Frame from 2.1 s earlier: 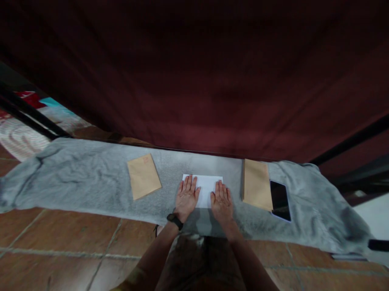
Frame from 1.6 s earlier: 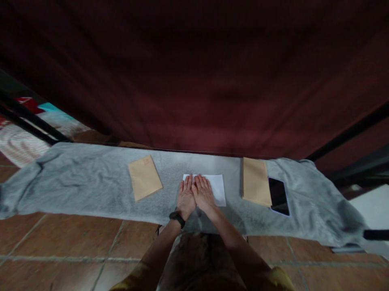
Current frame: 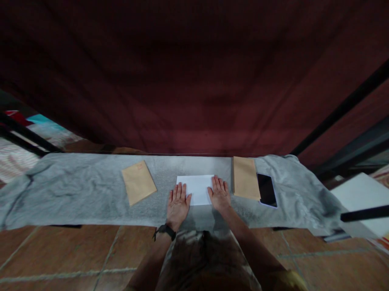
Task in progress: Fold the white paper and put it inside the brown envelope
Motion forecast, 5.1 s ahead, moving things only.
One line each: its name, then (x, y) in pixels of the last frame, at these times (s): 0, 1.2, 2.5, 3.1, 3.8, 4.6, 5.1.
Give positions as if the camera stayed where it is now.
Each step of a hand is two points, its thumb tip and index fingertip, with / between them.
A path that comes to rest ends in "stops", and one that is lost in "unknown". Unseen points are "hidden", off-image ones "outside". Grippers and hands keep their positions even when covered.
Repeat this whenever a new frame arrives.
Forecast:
right hand: (211, 188)/(214, 178) (207, 203)/(208, 192) (208, 212)/(203, 214) (198, 217)/(196, 205) (204, 220)/(198, 210) (197, 187)/(196, 178) (206, 201)/(204, 190)

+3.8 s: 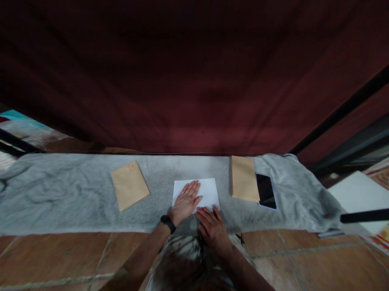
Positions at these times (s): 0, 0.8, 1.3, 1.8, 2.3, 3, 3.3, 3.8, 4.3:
left hand: (200, 198)/(201, 185) (198, 231)/(202, 212) (196, 230)/(199, 212) (204, 207)/(204, 193) (191, 196)/(190, 184) (188, 193)/(185, 182) (194, 197)/(193, 187) (197, 201)/(199, 190) (200, 208)/(200, 194)
right hand: (201, 226)/(195, 215) (194, 190)/(192, 180) (203, 204)/(201, 193) (210, 206)/(209, 193) (203, 198)/(204, 188) (199, 195)/(201, 184) (203, 196)/(205, 184) stops

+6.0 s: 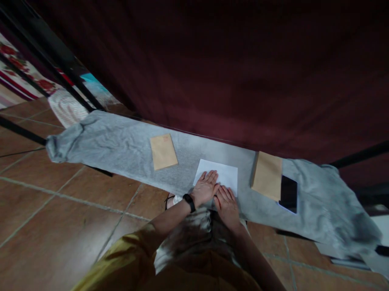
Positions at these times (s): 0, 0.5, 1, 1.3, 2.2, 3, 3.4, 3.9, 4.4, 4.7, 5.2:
left hand: (219, 186)/(218, 176) (220, 179)/(219, 169) (206, 186)/(205, 174) (206, 187)/(206, 175) (194, 179)/(196, 169) (216, 174)/(219, 166) (204, 204)/(211, 190) (206, 187)/(206, 188) (208, 175)/(204, 178) stops
right hand: (217, 199)/(215, 189) (218, 198)/(215, 188) (233, 186)/(238, 179) (234, 182)/(236, 180) (230, 193)/(222, 189) (230, 207)/(224, 194) (235, 206)/(227, 192) (233, 195)/(229, 192) (232, 182)/(232, 184) (232, 181)/(233, 183) (232, 178)/(234, 181)

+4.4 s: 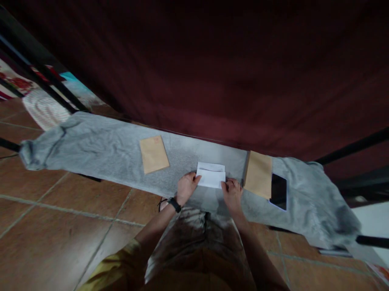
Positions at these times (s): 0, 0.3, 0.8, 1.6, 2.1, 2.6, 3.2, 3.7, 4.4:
left hand: (199, 177)/(196, 181) (200, 175)/(196, 179) (199, 175)/(196, 181) (199, 173)/(194, 177) (198, 174)/(194, 177) (198, 173)/(194, 176) (215, 183)/(214, 172) (213, 185)/(217, 175) (210, 189)/(215, 181)
right hand: (224, 183)/(224, 185) (224, 182)/(225, 184) (224, 179)/(226, 181) (222, 177)/(223, 172) (213, 189)/(213, 177) (212, 189)/(214, 177) (217, 188)/(215, 178) (218, 176)/(218, 168) (215, 185)/(215, 175)

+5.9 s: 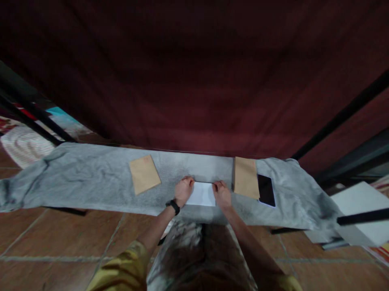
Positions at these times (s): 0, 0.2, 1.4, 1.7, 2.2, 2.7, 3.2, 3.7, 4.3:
left hand: (192, 182)/(194, 184) (195, 186)/(197, 183) (196, 194)/(194, 184) (207, 198)/(208, 187) (210, 199)/(211, 187) (211, 199)/(216, 189) (211, 198)/(215, 189) (215, 194)/(216, 185) (195, 189)/(199, 183)
right hand: (215, 185)/(213, 186) (214, 186)/(213, 186) (211, 197)/(212, 186) (214, 203)/(213, 192) (217, 214)/(212, 204) (217, 217)/(212, 206) (215, 215)/(212, 204) stops

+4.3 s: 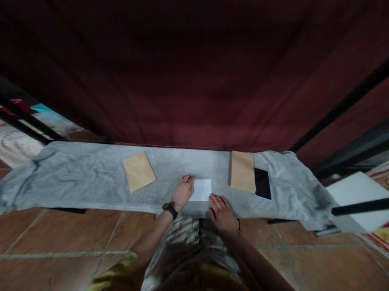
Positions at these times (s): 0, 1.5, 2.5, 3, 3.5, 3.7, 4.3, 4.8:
left hand: (191, 185)/(194, 179) (193, 200)/(196, 197) (205, 190)/(206, 180) (198, 193)/(193, 180) (201, 195)/(194, 180) (201, 195)/(194, 180) (200, 194)/(193, 180) (211, 192)/(212, 183)
right hand: (211, 209)/(208, 198) (205, 207)/(202, 196) (204, 210)/(202, 199) (207, 195)/(204, 187) (209, 182)/(207, 175) (210, 181)/(210, 173) (210, 207)/(205, 197) (210, 206)/(206, 198)

